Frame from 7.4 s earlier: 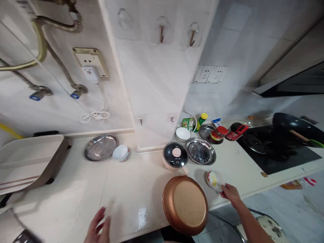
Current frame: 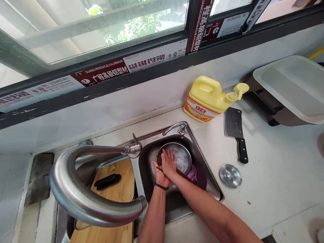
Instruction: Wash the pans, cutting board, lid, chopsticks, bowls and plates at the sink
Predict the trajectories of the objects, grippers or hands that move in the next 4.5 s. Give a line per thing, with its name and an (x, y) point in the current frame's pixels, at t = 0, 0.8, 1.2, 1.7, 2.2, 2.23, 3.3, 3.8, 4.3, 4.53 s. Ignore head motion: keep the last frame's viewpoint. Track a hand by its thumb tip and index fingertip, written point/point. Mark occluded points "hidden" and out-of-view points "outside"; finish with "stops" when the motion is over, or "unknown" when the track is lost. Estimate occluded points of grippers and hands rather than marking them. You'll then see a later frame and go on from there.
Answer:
bundle of dark brown chopsticks: (161, 164) (152, 166) (152, 168) (153, 175) (161, 170) (161, 169) (175, 158) (182, 169) (181, 170) (177, 184)
left hand: (152, 159)/(166, 153) (145, 163)/(145, 161) (143, 167)/(147, 165) (142, 177)/(147, 175) (158, 173)/(157, 158) (154, 173)/(155, 157) (176, 173)/(171, 163) (182, 191)/(187, 193) (195, 190)/(187, 189) (189, 196)/(184, 196)
right hand: (160, 158)/(160, 154) (169, 158)/(164, 154) (169, 164)/(164, 155) (175, 167)/(168, 161) (161, 159)/(155, 151) (160, 162)/(154, 153) (176, 141)/(175, 146) (180, 142)/(177, 146) (178, 147)/(180, 153) (220, 120)/(215, 124)

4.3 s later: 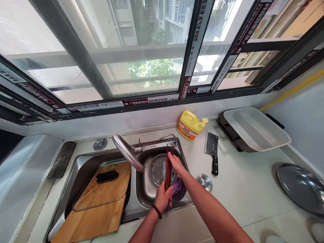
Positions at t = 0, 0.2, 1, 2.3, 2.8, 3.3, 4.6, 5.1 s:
bundle of dark brown chopsticks: (168, 170) (163, 180) (167, 182) (160, 184) (160, 165) (160, 167) (167, 173) (167, 176)
left hand: (176, 185)/(171, 187) (170, 187)/(167, 191) (176, 192)/(172, 191) (165, 189)/(163, 198) (166, 183)/(162, 175) (163, 167)/(165, 162) (153, 173)/(160, 167) (164, 183)/(163, 172)
right hand: (169, 153)/(170, 158) (197, 138)/(194, 140) (199, 118)/(200, 118) (151, 173)/(155, 178) (153, 163)/(157, 169) (160, 164)/(160, 159) (168, 155)/(159, 162) (168, 161)/(163, 174)

